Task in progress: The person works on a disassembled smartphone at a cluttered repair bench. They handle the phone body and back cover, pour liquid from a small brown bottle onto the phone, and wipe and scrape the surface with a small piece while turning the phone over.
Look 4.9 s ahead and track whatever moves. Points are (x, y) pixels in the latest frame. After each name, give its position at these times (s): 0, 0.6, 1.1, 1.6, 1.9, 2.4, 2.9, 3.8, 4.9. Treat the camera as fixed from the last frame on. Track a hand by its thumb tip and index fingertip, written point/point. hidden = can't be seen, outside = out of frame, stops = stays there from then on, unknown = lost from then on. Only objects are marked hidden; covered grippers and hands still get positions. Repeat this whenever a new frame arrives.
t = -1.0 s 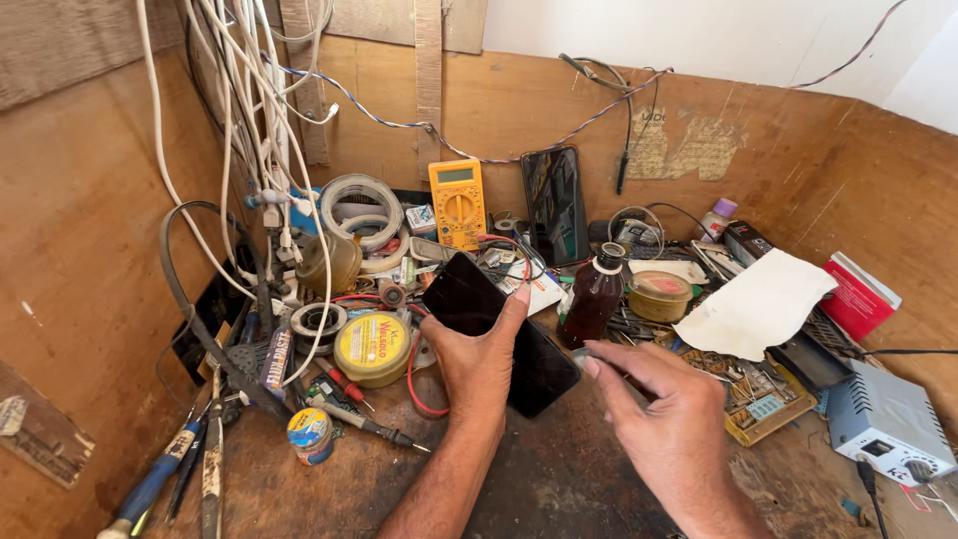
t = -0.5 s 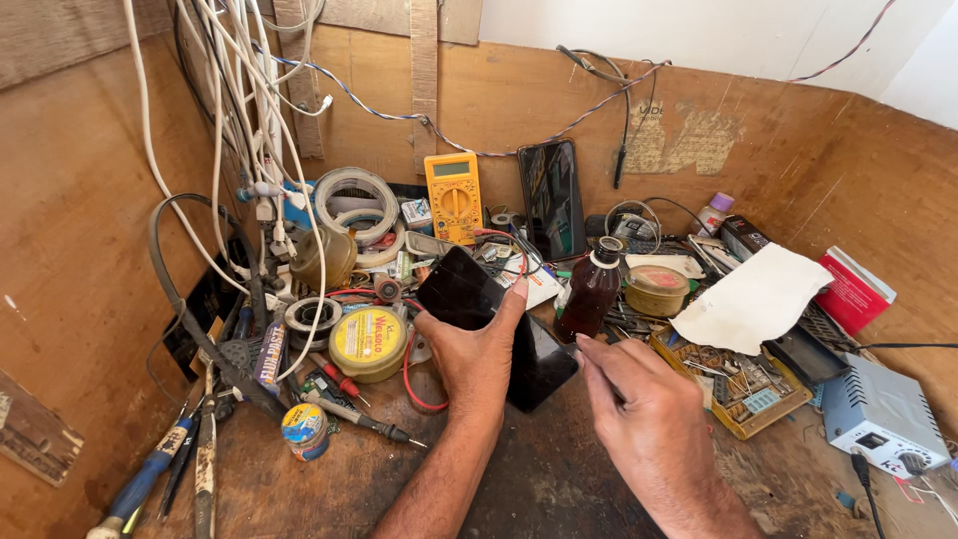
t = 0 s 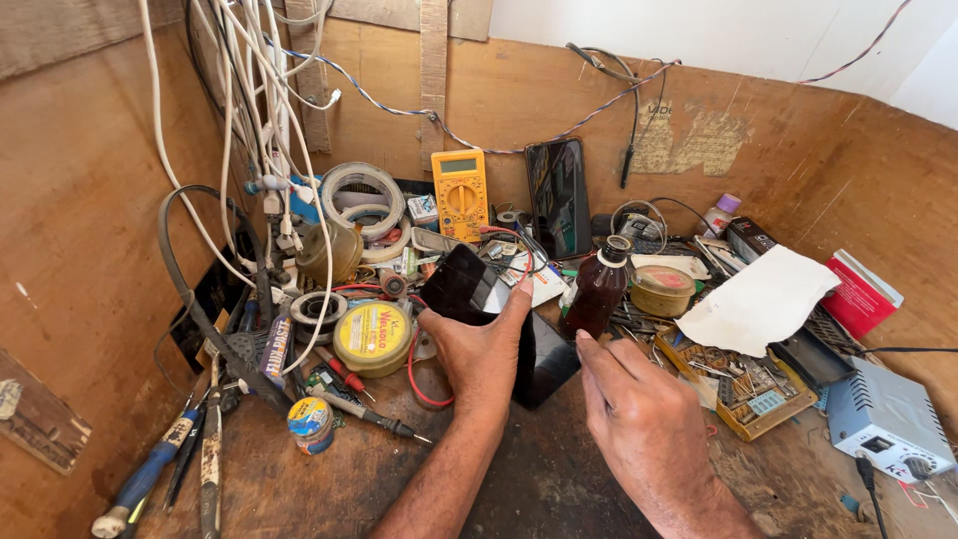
thin metal pry tool: (597, 374) (602, 349) (610, 359) (601, 364) (593, 367) (606, 359) (603, 365) (593, 381) (603, 372)
right hand: (585, 372)/(580, 337) (592, 340)/(588, 327) (581, 348)/(579, 324) (581, 353)/(578, 331) (574, 353)/(573, 326) (588, 356)/(589, 332) (583, 362)/(584, 339) (576, 372)/(577, 349) (583, 365)/(584, 346)

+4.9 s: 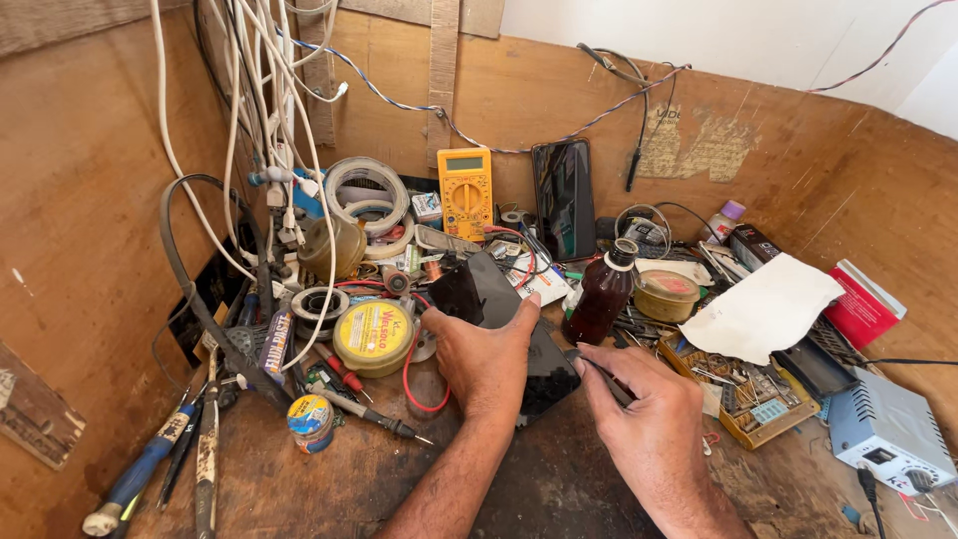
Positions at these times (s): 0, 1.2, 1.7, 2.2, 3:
black smartphone: (503, 334) (498, 334) (503, 337) (506, 328) (518, 316)
thin metal pry tool: (603, 376) (583, 380) (596, 376) (597, 379) (606, 362)
left hand: (536, 299)/(453, 314) (534, 301)/(451, 314) (534, 302)/(446, 307) (534, 290)/(466, 287) (534, 285)/(508, 274)

